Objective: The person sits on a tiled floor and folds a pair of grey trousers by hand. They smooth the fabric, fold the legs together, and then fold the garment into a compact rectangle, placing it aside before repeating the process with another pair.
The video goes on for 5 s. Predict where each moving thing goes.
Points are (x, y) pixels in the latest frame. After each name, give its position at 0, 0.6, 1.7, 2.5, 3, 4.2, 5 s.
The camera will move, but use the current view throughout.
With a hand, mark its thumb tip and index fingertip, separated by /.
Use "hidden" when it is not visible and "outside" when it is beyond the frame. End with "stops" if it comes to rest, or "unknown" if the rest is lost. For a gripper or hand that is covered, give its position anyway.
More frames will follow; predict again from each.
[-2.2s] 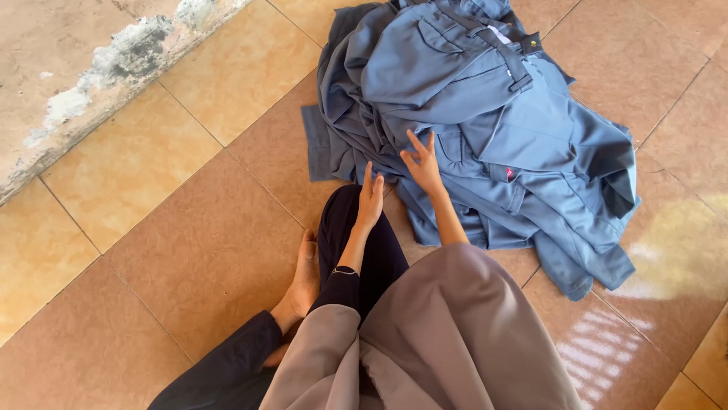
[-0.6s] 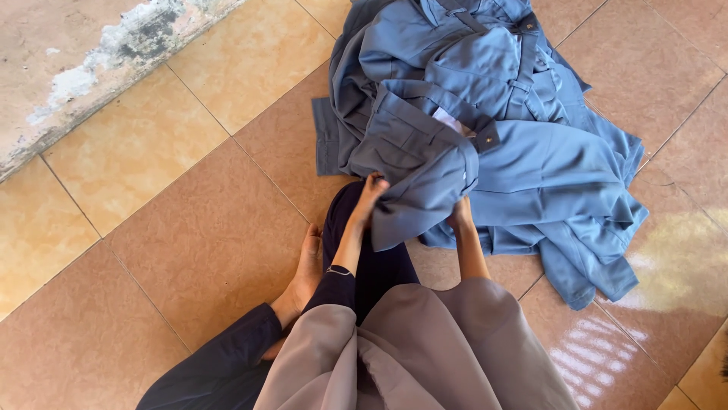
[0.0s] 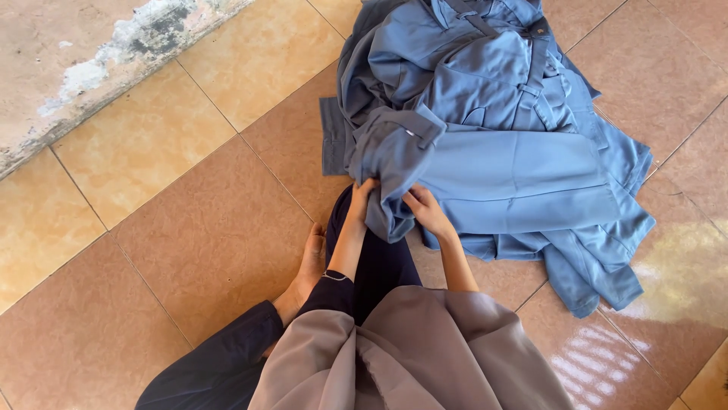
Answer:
blue-grey trousers: (421, 165) (428, 163) (238, 192) (206, 228) (224, 224) (203, 242) (167, 262)
left hand: (386, 179)/(376, 170) (375, 188)/(368, 171) (229, 257)/(194, 234) (237, 252)/(192, 261) (255, 253)/(245, 253) (142, 282)/(143, 283) (146, 268)/(165, 265)
right hand: (404, 196)/(396, 189) (442, 191)/(485, 158) (302, 165)/(300, 158) (272, 207)/(270, 199) (268, 234)/(261, 221) (239, 177)/(236, 159) (173, 285)/(138, 286)

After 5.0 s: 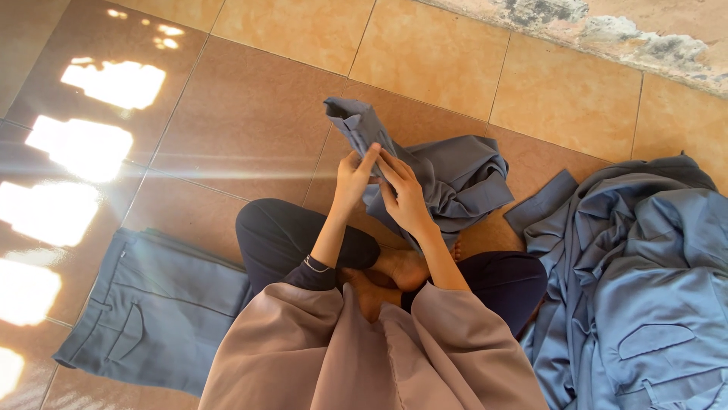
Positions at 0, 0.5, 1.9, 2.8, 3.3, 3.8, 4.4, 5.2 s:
blue-grey trousers: (427, 173) (399, 161) (394, 150) (395, 157) (399, 159) (399, 159) (401, 163) (346, 142)
left hand: (379, 147)/(379, 155) (331, 125)/(339, 121) (297, 154)/(268, 167) (359, 189)/(354, 169) (350, 187)/(349, 168) (357, 183)/(356, 171) (363, 206)/(363, 198) (302, 126)/(306, 137)
right hand: (382, 177)/(375, 155) (414, 199)/(404, 196) (443, 206)/(443, 201) (443, 197)/(441, 194) (463, 198)/(463, 195) (463, 202)/(463, 197) (465, 192)/(468, 187) (468, 186)/(469, 186)

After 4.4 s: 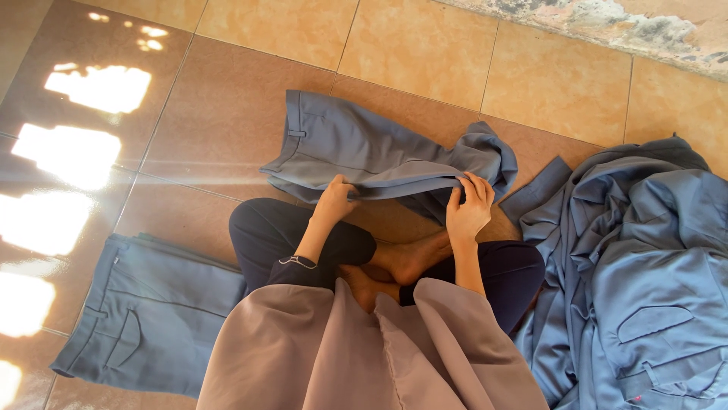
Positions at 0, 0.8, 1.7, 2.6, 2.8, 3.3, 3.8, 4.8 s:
blue-grey trousers: (392, 159) (335, 141) (325, 146) (326, 156) (330, 158) (346, 145) (361, 78) (354, 137)
left hand: (357, 204)/(356, 196) (287, 126)/(291, 136) (254, 108)/(263, 99) (239, 120)/(245, 106) (233, 128)/(231, 116) (248, 119)/(244, 119) (250, 55)/(240, 54) (335, 187)/(338, 165)
right hand: (458, 186)/(460, 181) (460, 180)/(462, 180) (442, 204)/(444, 203) (468, 198)/(473, 199) (483, 195)/(487, 191) (531, 191)/(536, 188) (585, 123)/(595, 113) (457, 199)/(470, 187)

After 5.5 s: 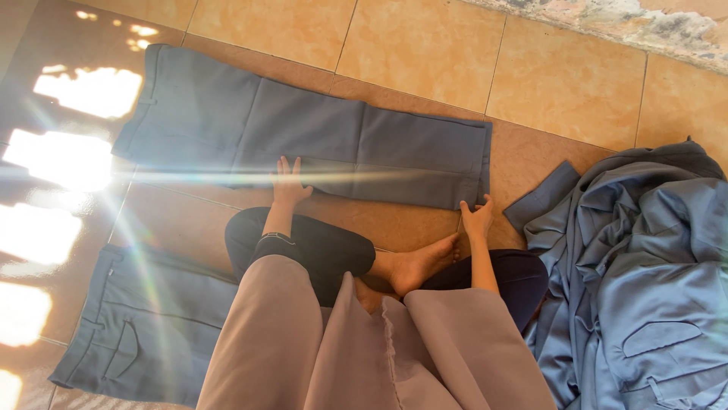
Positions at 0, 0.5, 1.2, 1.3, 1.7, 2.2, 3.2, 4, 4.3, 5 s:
blue-grey trousers: (307, 137) (307, 135) (309, 136) (309, 137) (309, 136) (321, 139) (316, 138) (303, 135) (289, 133) (285, 132)
left hand: (309, 187)/(300, 154) (317, 193)/(301, 156) (319, 190)/(304, 156) (318, 190)/(305, 156) (319, 192)/(309, 159) (331, 189)/(315, 167) (387, 194)/(388, 183) (350, 165)/(361, 156) (306, 160)/(316, 149) (300, 173)/(290, 155)
right hand: (463, 202)/(487, 194) (491, 120)/(500, 122) (481, 192)/(494, 191) (485, 192)/(495, 191) (474, 200)/(489, 200) (517, 194)/(519, 203) (431, 203)/(433, 200) (422, 203)/(433, 191) (400, 207)/(409, 190) (398, 195)/(399, 188)

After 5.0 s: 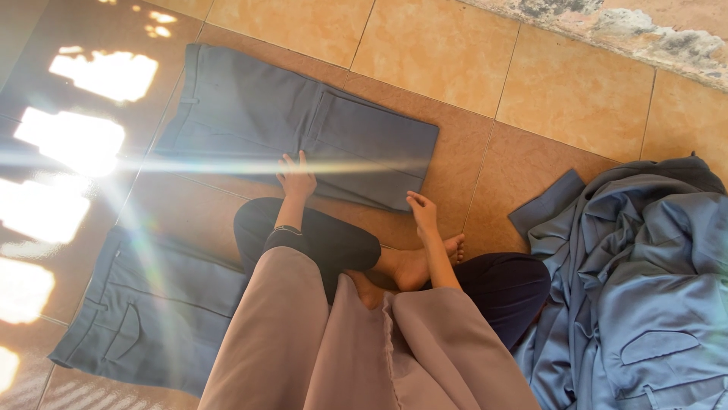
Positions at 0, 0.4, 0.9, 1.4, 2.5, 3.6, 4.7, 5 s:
blue-grey trousers: (298, 129) (308, 131) (402, 159) (391, 158) (378, 154) (352, 149) (372, 158) (394, 148)
left hand: (310, 170)/(301, 151) (322, 176)/(311, 152) (333, 177)/(321, 153) (334, 178)/(318, 153) (406, 181)/(401, 175) (342, 182)/(326, 152) (361, 226)/(372, 183) (363, 203)/(357, 162)
right hand: (407, 196)/(408, 189) (426, 204)/(426, 187) (541, 223)/(539, 210) (462, 204)/(461, 193) (426, 207)/(441, 192) (406, 209)/(396, 191) (408, 204)/(433, 194) (414, 203)/(436, 199)

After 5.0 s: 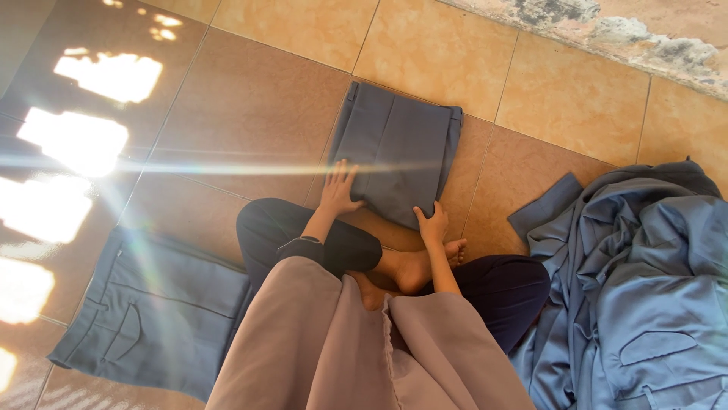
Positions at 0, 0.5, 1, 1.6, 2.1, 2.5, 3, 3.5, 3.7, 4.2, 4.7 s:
left hand: (363, 205)/(358, 165) (346, 188)/(328, 177) (351, 183)/(348, 175) (356, 180)/(349, 185) (344, 176)/(336, 182) (346, 178)/(336, 179) (357, 191)/(337, 178) (353, 192)/(346, 180) (358, 186)/(348, 168) (359, 184)/(342, 173) (381, 172)/(370, 145)
right hand: (415, 205)/(436, 202) (417, 209)/(432, 204) (417, 209)/(443, 196) (417, 198)/(436, 193) (434, 195)/(433, 190) (422, 209)/(423, 205) (428, 211)/(430, 210) (406, 204)/(429, 208) stops

